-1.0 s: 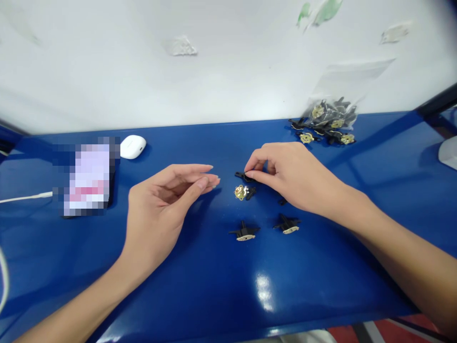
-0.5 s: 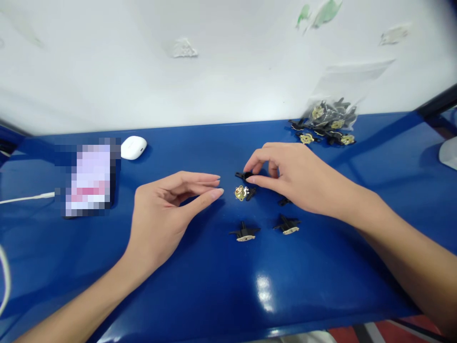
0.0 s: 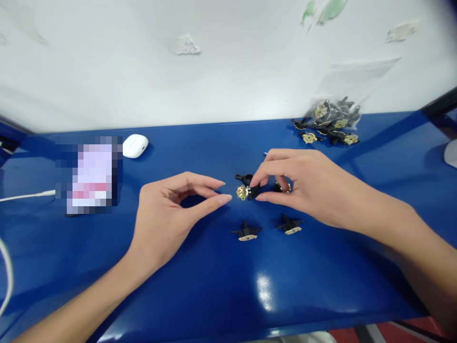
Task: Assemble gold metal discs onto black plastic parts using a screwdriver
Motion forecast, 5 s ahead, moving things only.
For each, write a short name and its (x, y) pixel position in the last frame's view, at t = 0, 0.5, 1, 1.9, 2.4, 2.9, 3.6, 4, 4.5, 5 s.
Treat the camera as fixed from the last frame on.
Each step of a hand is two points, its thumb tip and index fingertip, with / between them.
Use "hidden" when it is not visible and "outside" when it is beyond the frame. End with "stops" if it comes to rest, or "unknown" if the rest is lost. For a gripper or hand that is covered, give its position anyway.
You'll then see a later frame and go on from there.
small black plastic lever: (254, 192) (255, 194) (230, 199) (223, 191) (223, 190) (224, 190) (231, 201) (234, 205) (235, 205) (230, 196)
left hand: (233, 196)/(225, 189) (235, 199)/(227, 194) (238, 206)/(239, 197) (231, 194)/(231, 189) (232, 195)/(230, 189) (234, 197)/(230, 191) (238, 204)/(240, 201) (243, 209)/(245, 205) (243, 209)/(243, 203) (238, 204)/(234, 192)
right hand: (259, 193)/(253, 192) (262, 194)/(255, 196) (244, 201)/(238, 202) (248, 192)/(247, 193) (248, 193)/(248, 199) (251, 191)/(247, 197) (251, 190)/(246, 197) (257, 169)/(261, 175) (250, 184)/(251, 189) (245, 195)/(244, 197)

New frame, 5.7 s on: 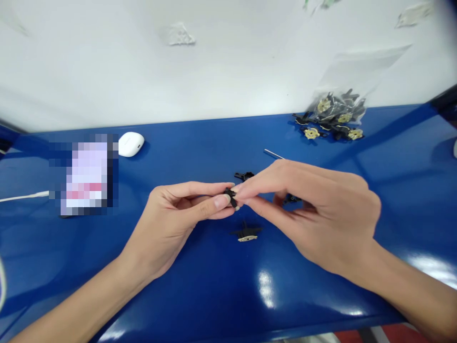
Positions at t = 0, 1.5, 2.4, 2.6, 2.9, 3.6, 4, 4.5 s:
small black plastic lever: (231, 197) (223, 189) (232, 206) stops
left hand: (233, 198)/(229, 186) (222, 187)/(223, 182) (235, 203)/(237, 194) (235, 204)/(238, 194) (235, 206)/(237, 198) (238, 207)/(238, 198) (233, 204)/(233, 196) (237, 205)/(237, 196)
right hand: (248, 191)/(237, 205) (249, 188)/(249, 194) (238, 196)/(235, 198) (238, 196)/(234, 198) (236, 204)/(235, 200) (235, 202)/(229, 198) (259, 167)/(255, 169) (243, 208)/(233, 196)

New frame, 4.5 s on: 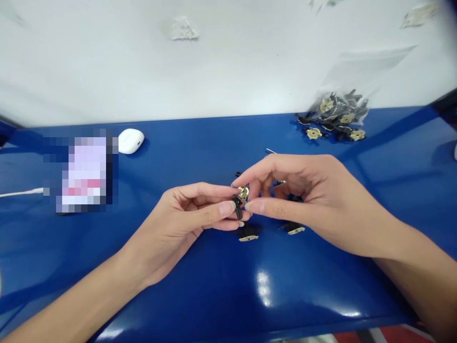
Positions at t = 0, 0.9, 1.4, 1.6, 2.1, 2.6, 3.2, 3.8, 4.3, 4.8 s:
black plastic housing with two tabs: (239, 174) (239, 174) (239, 174) (239, 174) (239, 174) (239, 174) (239, 174) (262, 175) (280, 155) (252, 178)
small black plastic lever: (238, 207) (236, 204) (240, 214) (240, 214) (242, 217) (240, 208) (288, 148) (297, 144) (289, 151) (257, 178)
left hand: (240, 204)/(240, 195) (237, 202)/(236, 193) (244, 216)/(236, 177) (243, 217)/(233, 170) (245, 222)/(233, 171) (243, 214)/(235, 170) (262, 190)/(252, 175) (271, 175)/(261, 174) (281, 163)/(276, 149) (264, 189)/(248, 153)
right hand: (246, 207)/(236, 194) (241, 212)/(234, 195) (241, 221)/(228, 205) (243, 222)/(225, 212) (243, 227)/(237, 226) (242, 217)/(237, 219) (297, 154)/(284, 152) (310, 150)/(291, 146) (298, 158)/(287, 148) (267, 182)/(256, 175)

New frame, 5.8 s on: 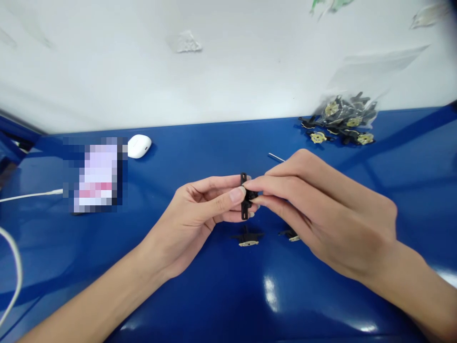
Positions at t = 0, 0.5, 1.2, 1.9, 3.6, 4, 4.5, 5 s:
left hand: (252, 189)/(249, 181) (253, 190)/(250, 180) (249, 190)/(243, 176) (250, 199)/(245, 182) (245, 186)/(245, 169) (251, 191)/(252, 177) (252, 194)/(249, 184) (251, 193)/(250, 181)
right hand: (266, 195)/(248, 200) (268, 195)/(252, 205) (267, 191)/(248, 194) (265, 199)/(247, 212) (266, 192)/(237, 177) (257, 196)/(246, 170) (253, 196)/(246, 175) (249, 197)/(249, 178)

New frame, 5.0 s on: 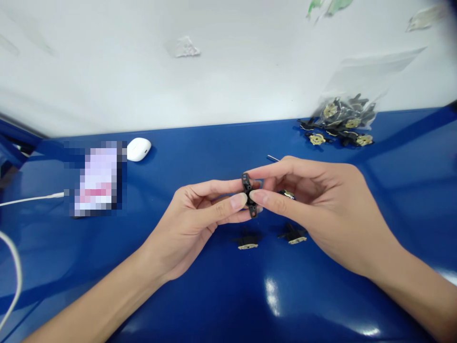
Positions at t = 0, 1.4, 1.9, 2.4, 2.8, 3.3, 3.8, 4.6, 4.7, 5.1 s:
black plastic housing with two tabs: (250, 195) (226, 183) (226, 184) (227, 185) (238, 194) (244, 197) (248, 197) (245, 202) (245, 202) (247, 206)
small metal ring: hidden hidden hidden hidden hidden (256, 193) (247, 197) (245, 205) (245, 205) (248, 208)
left hand: (250, 197)/(249, 185) (232, 178)/(227, 165) (234, 179)/(227, 165) (235, 180)/(230, 168) (246, 193)/(240, 174) (253, 196)/(247, 176) (255, 204)/(251, 175) (257, 214)/(251, 181) (258, 215)/(252, 182) (261, 220)/(256, 185)
right hand: (247, 201)/(248, 182) (251, 192)/(246, 195) (247, 194)/(244, 196) (250, 194)/(253, 197) (260, 185)/(264, 186) (258, 189)/(263, 196) (248, 193)/(251, 202) (247, 198)/(250, 198) (246, 197)/(249, 198) (244, 200)/(248, 198)

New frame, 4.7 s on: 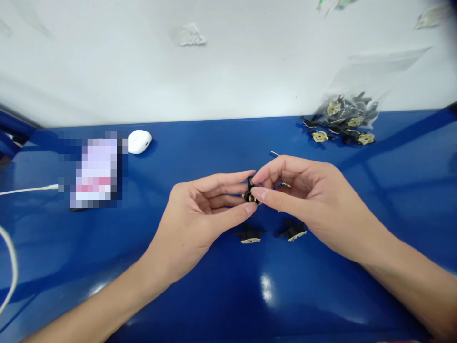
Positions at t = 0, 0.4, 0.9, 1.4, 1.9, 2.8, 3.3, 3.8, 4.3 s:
black plastic housing with two tabs: (251, 194) (253, 199) (243, 183) (240, 177) (236, 173) (250, 181) (251, 182) (252, 185) (249, 185)
small metal ring: (251, 197) (254, 201) (244, 184) (240, 177) (236, 172) hidden hidden hidden hidden
left hand: (264, 208)/(258, 175) (267, 213)/(262, 178) (255, 191)/(246, 158) (250, 187)/(243, 161) (246, 183)/(239, 160) (266, 213)/(262, 176) (265, 196)/(261, 176) (262, 193)/(259, 173) (258, 193)/(255, 171)
right hand: (252, 189)/(255, 190) (251, 193)/(254, 190) (266, 171)/(263, 172) (258, 189)/(258, 194) (254, 192)/(259, 201) (260, 179)/(259, 186) (270, 179)/(267, 195) (261, 181)/(261, 193) (257, 185)/(253, 192)

